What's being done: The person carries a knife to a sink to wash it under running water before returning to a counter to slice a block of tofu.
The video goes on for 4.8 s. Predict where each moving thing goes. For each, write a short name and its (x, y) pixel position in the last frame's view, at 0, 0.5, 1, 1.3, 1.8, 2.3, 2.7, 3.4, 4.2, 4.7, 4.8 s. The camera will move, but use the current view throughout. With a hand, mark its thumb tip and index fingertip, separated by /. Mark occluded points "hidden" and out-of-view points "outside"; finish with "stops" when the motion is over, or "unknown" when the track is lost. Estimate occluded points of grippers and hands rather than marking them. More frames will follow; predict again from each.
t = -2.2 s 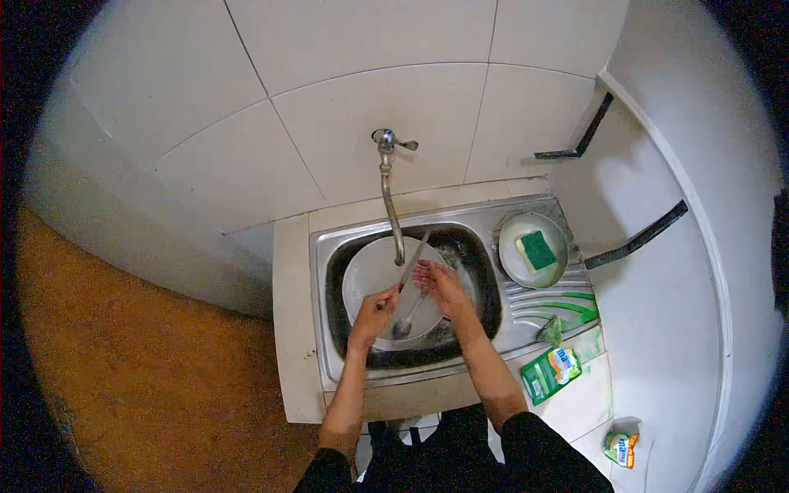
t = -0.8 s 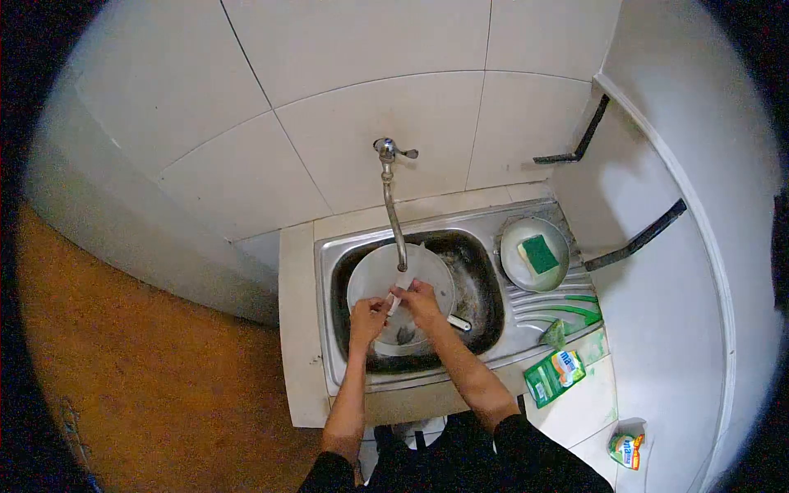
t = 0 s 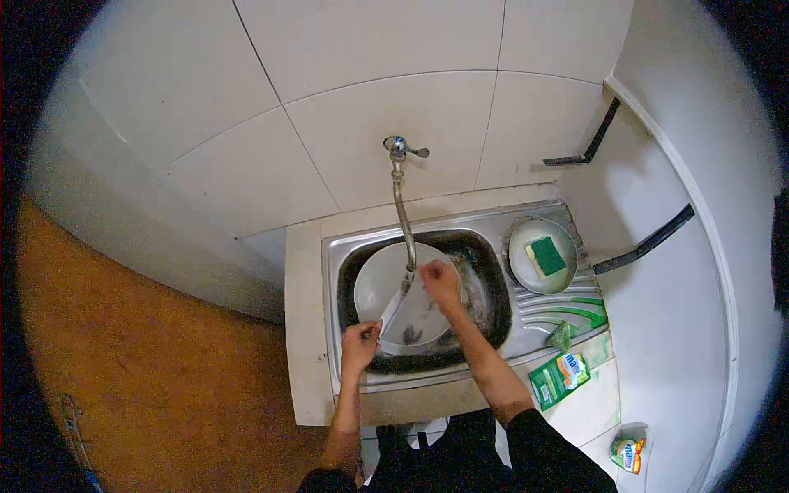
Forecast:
large steel kitchen knife: (393, 308) (410, 295) (427, 260) (428, 254) (443, 255) (443, 248) (411, 274) (373, 312) (354, 317) (333, 306) (319, 306)
chrome faucet handle: (420, 153) (420, 153) (420, 153) (420, 153) (420, 153) (420, 153) (420, 153) (412, 156) (401, 159) stops
left hand: (380, 324)/(378, 325) (408, 300)/(407, 292) (415, 276)/(409, 283) (418, 267)/(417, 279) (433, 275)/(428, 260) (422, 265)/(412, 272) (397, 295)/(394, 312) (360, 337)/(364, 350) (350, 353)/(351, 359) (344, 339)/(349, 343) (328, 331)/(342, 340)
right hand: (418, 268)/(424, 273) (417, 268)/(422, 279) (429, 252)/(424, 258) (427, 261)/(427, 261) (452, 249)/(452, 254) (454, 246)/(452, 251) (441, 176)/(442, 163) (417, 156)/(420, 159) (470, 195)/(462, 203) (462, 320)/(457, 312) (476, 330)/(470, 325)

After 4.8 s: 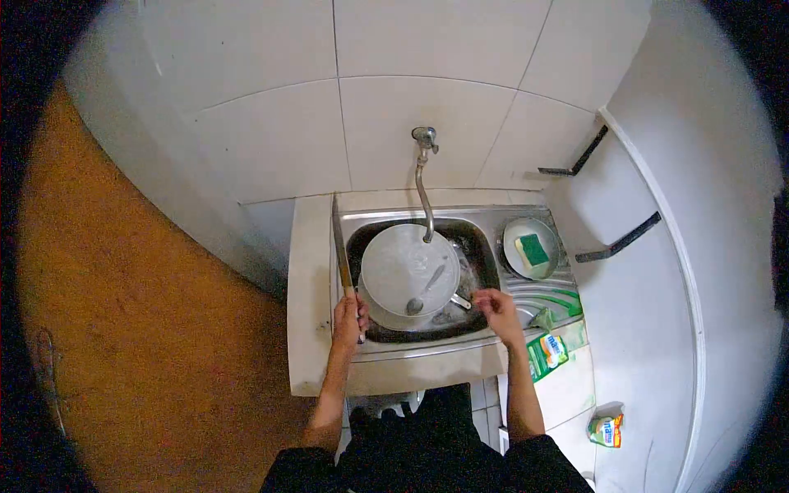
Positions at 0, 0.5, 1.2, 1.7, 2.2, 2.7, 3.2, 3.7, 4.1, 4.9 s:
large steel kitchen knife: (344, 266) (374, 294) (391, 337) (388, 390) outside outside outside outside outside hidden
left hand: (352, 290)/(361, 301) (366, 298)/(375, 317) (384, 357)/(393, 373) (385, 406)/(391, 419) outside outside outside unknown
right hand: (481, 300)/(476, 296) (514, 400)/(523, 394) (523, 439)/(537, 420) (521, 438)/(536, 421) (529, 458)/(535, 453) (505, 485)/(518, 476) outside outside outside unknown

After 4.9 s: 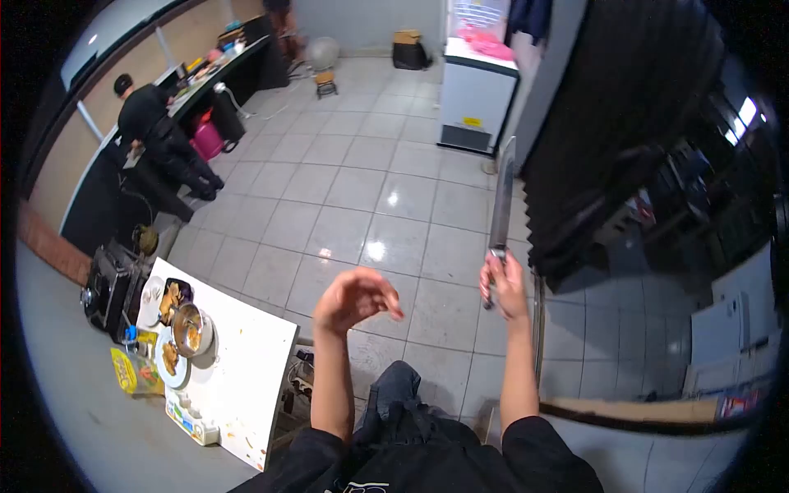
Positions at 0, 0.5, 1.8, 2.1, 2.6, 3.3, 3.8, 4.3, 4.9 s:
large steel kitchen knife: (501, 222) (437, 155) (387, 35) (366, 28) (314, 27) (283, 30) (265, 32) stops
left hand: (345, 291)/(388, 276) (391, 176)/(389, 175) (379, 47)/(381, 48) (360, 37)/(361, 39) (310, 30)/(310, 32) (281, 29)/(282, 29) (263, 32)/(264, 32) stops
right hand: (493, 257)/(489, 266) (441, 169)/(443, 177) (391, 38)/(392, 42) (371, 30)/(372, 33) (320, 28)/(322, 29) (289, 31)/(290, 32) (270, 33)/(272, 33) (261, 34)/(262, 35) (264, 32)/(266, 33)

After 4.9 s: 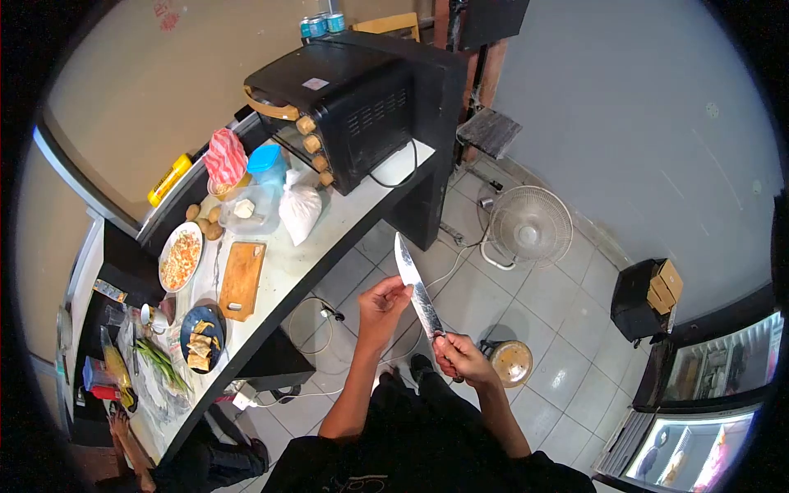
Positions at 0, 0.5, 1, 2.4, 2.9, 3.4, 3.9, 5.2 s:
large steel kitchen knife: (422, 303) (448, 295) (498, 252) (294, 225) (265, 226) (270, 228) (265, 232) (263, 233)
left hand: (411, 292)/(410, 278) (439, 280)/(437, 270) (401, 283)/(402, 273) (247, 276)/(219, 263) (257, 278)/(221, 255) (258, 276)/(227, 241) (240, 274)/(219, 262) (234, 259)/(218, 258)
right hand: (440, 339)/(444, 356) (463, 330)/(467, 346) (494, 287)/(487, 290) (301, 249)/(306, 255) (278, 237)/(285, 240) (287, 235)/(298, 236) (281, 245)/(291, 247) (275, 248)/(283, 252)

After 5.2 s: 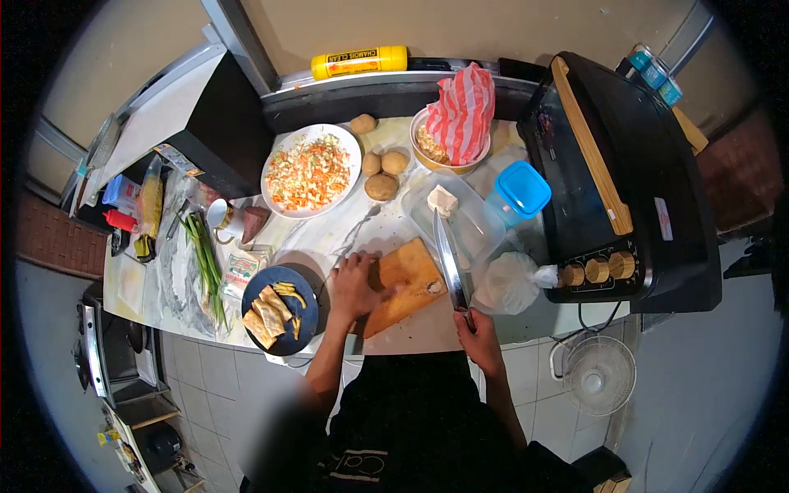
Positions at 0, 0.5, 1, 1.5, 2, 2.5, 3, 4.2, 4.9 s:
large steel kitchen knife: (451, 275) (445, 277) (445, 280) (448, 281) (456, 288) (451, 293) (438, 296) (442, 299) (445, 298)
left hand: (394, 279)/(371, 253) (385, 282)/(369, 262) (374, 275)/(365, 252) (354, 243)/(352, 235) (375, 243)/(364, 231) (403, 278)/(400, 275) (384, 299)/(383, 288) (376, 264)/(380, 254) (344, 186)/(336, 167)
right hand: (455, 317)/(457, 321) (450, 320)/(452, 325) (450, 325)/(452, 329) (455, 326)/(457, 333) (458, 333)/(460, 339) (455, 335)/(459, 342) (448, 336)/(456, 344) (451, 340)/(457, 346) (454, 341)/(462, 349)

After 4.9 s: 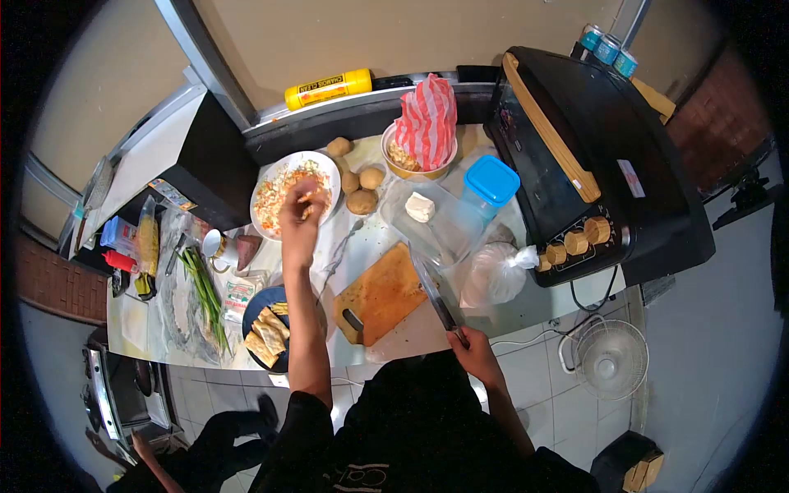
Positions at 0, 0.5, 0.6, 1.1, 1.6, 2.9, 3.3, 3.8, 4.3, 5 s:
large steel kitchen knife: (434, 296) (444, 300) (448, 301) (456, 297) (450, 296) (456, 299) (458, 285) (454, 274) (441, 280) (432, 287)
white tofu block: (420, 207) (420, 207) (423, 210) (422, 207) (405, 190) (422, 201) (420, 201) (396, 219) (402, 216) (405, 208)
left hand: (323, 198)/(314, 183) (411, 220)/(427, 195) (412, 220)/(429, 194) (416, 216)/(427, 195) (418, 201)/(412, 183) (427, 190)/(424, 191) (420, 185)/(411, 192) (390, 202)/(397, 198) (387, 198)/(403, 194) (434, 222)/(409, 187)
right hand: (448, 336)/(458, 343) (455, 341)/(461, 347) (458, 342)/(462, 348) (463, 343)/(467, 346) (459, 338)/(462, 345) (462, 343)/(466, 349) (472, 331)/(477, 337) (475, 314)/(483, 322) (466, 318)/(474, 326) (452, 314)/(462, 319)

